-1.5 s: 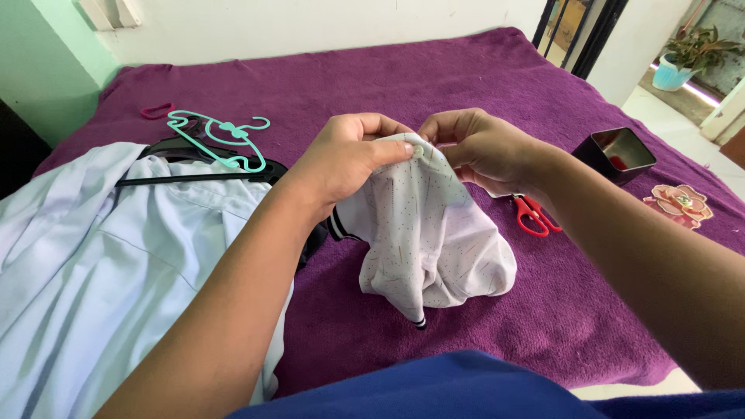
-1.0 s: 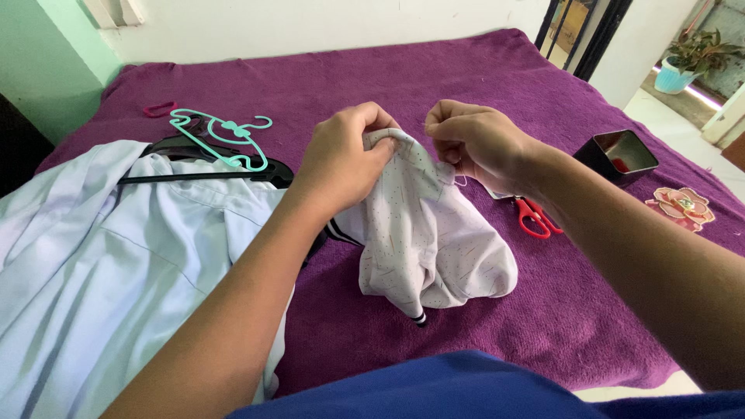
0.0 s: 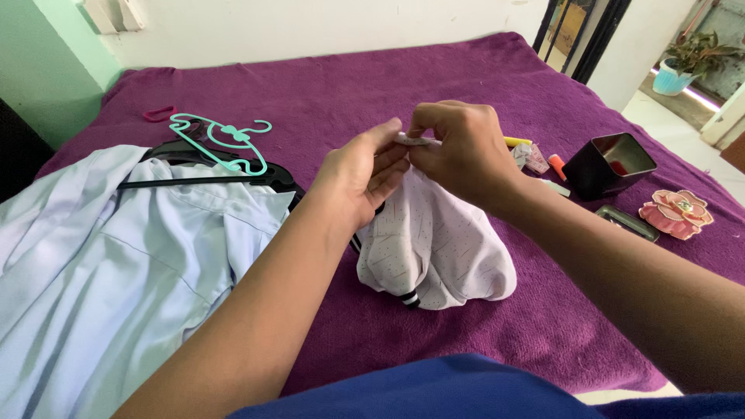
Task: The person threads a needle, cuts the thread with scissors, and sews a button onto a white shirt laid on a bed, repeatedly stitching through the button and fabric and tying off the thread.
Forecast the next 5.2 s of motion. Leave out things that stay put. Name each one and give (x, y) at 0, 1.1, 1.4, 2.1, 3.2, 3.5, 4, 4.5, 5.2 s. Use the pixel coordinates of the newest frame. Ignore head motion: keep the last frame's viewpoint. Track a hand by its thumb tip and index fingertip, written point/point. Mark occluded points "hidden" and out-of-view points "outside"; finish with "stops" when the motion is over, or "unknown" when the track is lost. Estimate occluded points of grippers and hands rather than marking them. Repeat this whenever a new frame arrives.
red-handled scissors: (523, 213) (523, 213) (523, 213) (523, 213) (524, 220) (490, 141) (458, 132) (477, 137) (488, 117)
sewing needle with white thread: hidden (426, 113) (429, 108) (456, 110) hidden hidden hidden hidden hidden
left hand: (392, 129)/(401, 144) (412, 140)/(404, 123) (402, 132)/(403, 137) (411, 132)/(420, 126) (439, 149)/(437, 146) (435, 138)/(429, 143) (417, 142)/(420, 155) (415, 119)/(417, 128) (408, 114)/(394, 109)
right hand: (412, 144)/(415, 135) (426, 127)/(416, 139) (438, 102)/(430, 117) (468, 112)/(455, 121) (503, 208)/(521, 220) (459, 133)/(459, 151) (423, 161)/(428, 161) (451, 120)/(434, 141) (464, 138)/(473, 69)

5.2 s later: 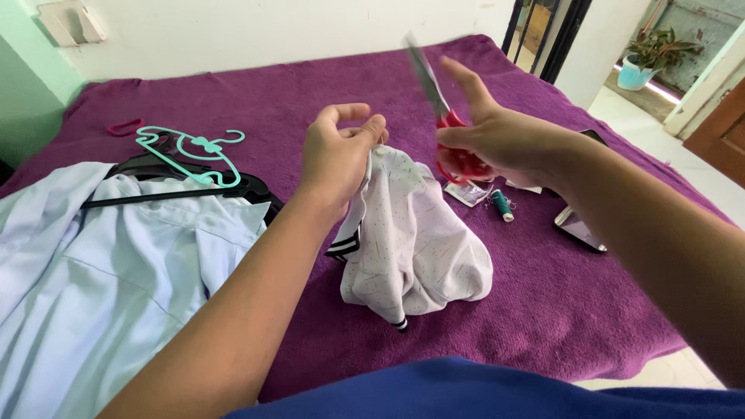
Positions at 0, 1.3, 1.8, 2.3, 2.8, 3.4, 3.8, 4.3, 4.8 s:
white speckled shirt with striped collar: (410, 242) (412, 244) (410, 246) (409, 243) (404, 239) (395, 252) stops
red-handled scissors: (448, 122) (420, 78) (426, 105) (449, 131) (453, 137) (429, 170) (419, 169) (424, 170) (432, 170)
left hand: (381, 119)/(369, 115) (384, 139)/(373, 133) (386, 144)/(388, 124) (380, 141)/(378, 115) (362, 142)/(358, 118) (345, 177)/(345, 152) (344, 183)/(344, 154) (346, 187)/(348, 157) (341, 181)/(337, 149)
right hand: (438, 141)/(443, 73) (383, 131)/(393, 136) (425, 129)/(431, 108) (477, 147)/(455, 133) (493, 143)/(461, 138) (460, 164)/(440, 168) (452, 162)/(433, 164) (447, 165)/(426, 167) (456, 167)/(436, 168)

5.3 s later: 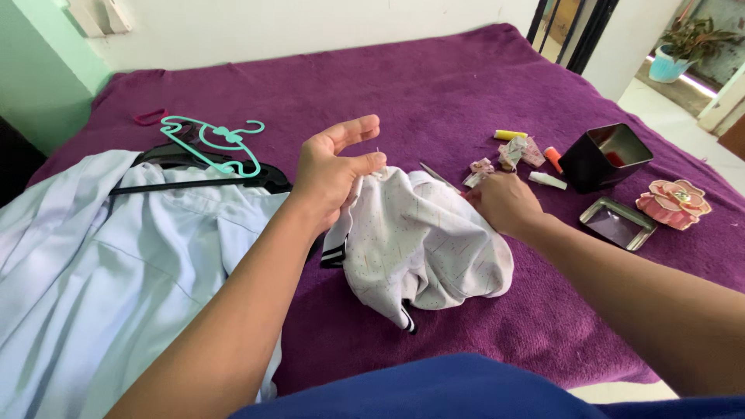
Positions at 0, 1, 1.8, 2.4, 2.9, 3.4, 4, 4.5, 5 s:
white speckled shirt with striped collar: (417, 244) (413, 250) (412, 251) (410, 260) stops
red-handled scissors: (459, 192) (451, 207) stops
sewing needle with white thread: hidden hidden (463, 87) (470, 82) (482, 114) (464, 127) (397, 139) (400, 155) (403, 162)
left hand: (383, 162)/(377, 124) (383, 155)/(381, 115) (382, 159)/(377, 122) (412, 164)/(412, 174) (382, 126)/(390, 140) (361, 135)/(361, 120) (390, 147)/(370, 128) (399, 157)/(375, 136) (396, 162)/(393, 171)
right hand: (468, 202)/(467, 198) (397, 133)/(378, 141) (464, 91)/(442, 102) (466, 91)/(458, 95) (479, 124)/(467, 120) (459, 133)/(445, 129) (408, 139)/(401, 147) (404, 155)/(400, 154) (411, 157)/(410, 165)

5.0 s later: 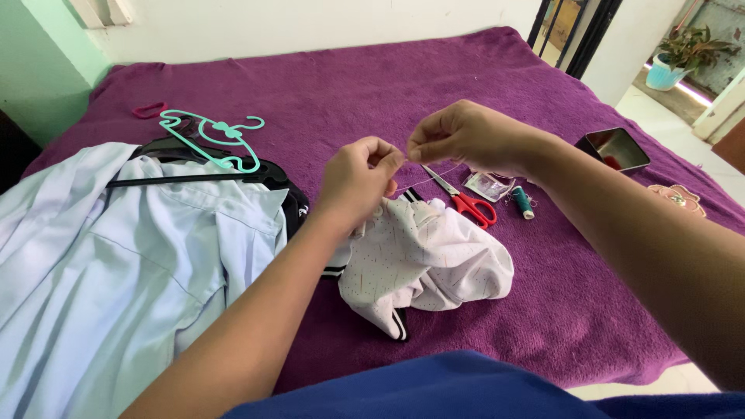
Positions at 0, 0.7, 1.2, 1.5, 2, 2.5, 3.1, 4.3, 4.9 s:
sewing needle with white thread: (406, 158) (412, 150) (412, 136) (415, 148) (408, 135) (407, 139) (401, 143) (391, 133) (390, 132)
left hand: (400, 158)/(396, 167) (409, 144)/(404, 151) (412, 139)/(408, 149) (421, 143)/(413, 156) (402, 140)/(406, 144) (400, 141)/(403, 139) (393, 138)/(398, 139) (388, 135)/(392, 142) (390, 137)/(392, 145)
right hand: (415, 154)/(414, 161) (418, 148)/(421, 159) (418, 130)/(416, 141) (424, 153)/(428, 161) (417, 133)/(414, 146) (413, 136)/(408, 149) (411, 142)/(406, 157) (404, 134)/(398, 141) (402, 132)/(396, 144)

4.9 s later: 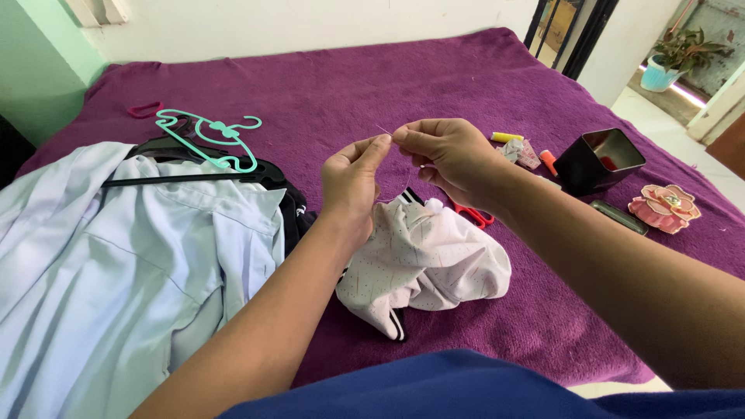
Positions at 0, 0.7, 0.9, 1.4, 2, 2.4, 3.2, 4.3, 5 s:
sewing needle with white thread: (388, 133) (402, 146) (412, 132) (410, 135) (417, 130) (411, 125) (424, 125) (412, 129) (499, 69)
left hand: (387, 137)/(389, 145) (397, 138)/(398, 143) (411, 133)/(398, 141) (405, 132)/(394, 138) (420, 136)/(409, 141) (408, 129)/(401, 134) (422, 140)/(418, 138) (415, 140)/(418, 150) (383, 165)/(383, 171)
right hand: (400, 133)/(393, 145) (408, 154)/(411, 164) (410, 130)/(408, 144) (418, 130)/(418, 142) (423, 127)/(421, 141) (425, 124)/(421, 140) (436, 128)/(431, 143) (416, 128)/(411, 135) (485, 69)/(472, 81)

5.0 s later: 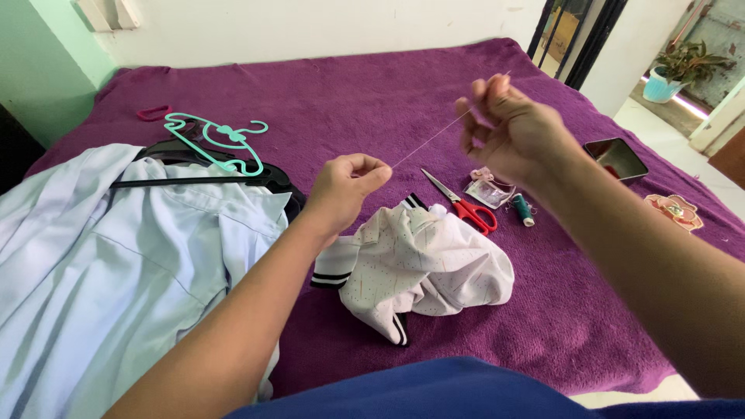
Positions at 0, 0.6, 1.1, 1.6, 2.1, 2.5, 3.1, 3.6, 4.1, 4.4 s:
white speckled shirt with striped collar: (419, 264) (419, 264) (418, 257) (428, 244) (425, 242) (425, 242) (424, 243) (423, 238) (425, 243) (426, 237)
sewing needle with white thread: (506, 77) (540, 65) (462, 121) (445, 124) (427, 128) (406, 159) (425, 120) (425, 137) (421, 137) (419, 136)
left hand: (390, 169)/(389, 175) (361, 178)/(360, 185) (384, 212)/(384, 216) (401, 165)/(411, 180) (395, 149)/(402, 168) (391, 145)/(399, 166) (407, 158)/(410, 169) (393, 158)/(381, 152) (390, 146)/(398, 156) (382, 153)/(392, 156)
right hand: (492, 76)/(480, 88) (526, 67)/(523, 74) (472, 121)/(472, 128) (422, 157)/(426, 177) (430, 130)/(426, 139) (414, 159)/(413, 152) (425, 111)/(423, 127) (401, 167)/(406, 163) (409, 164)/(409, 151) (434, 132)/(429, 139)

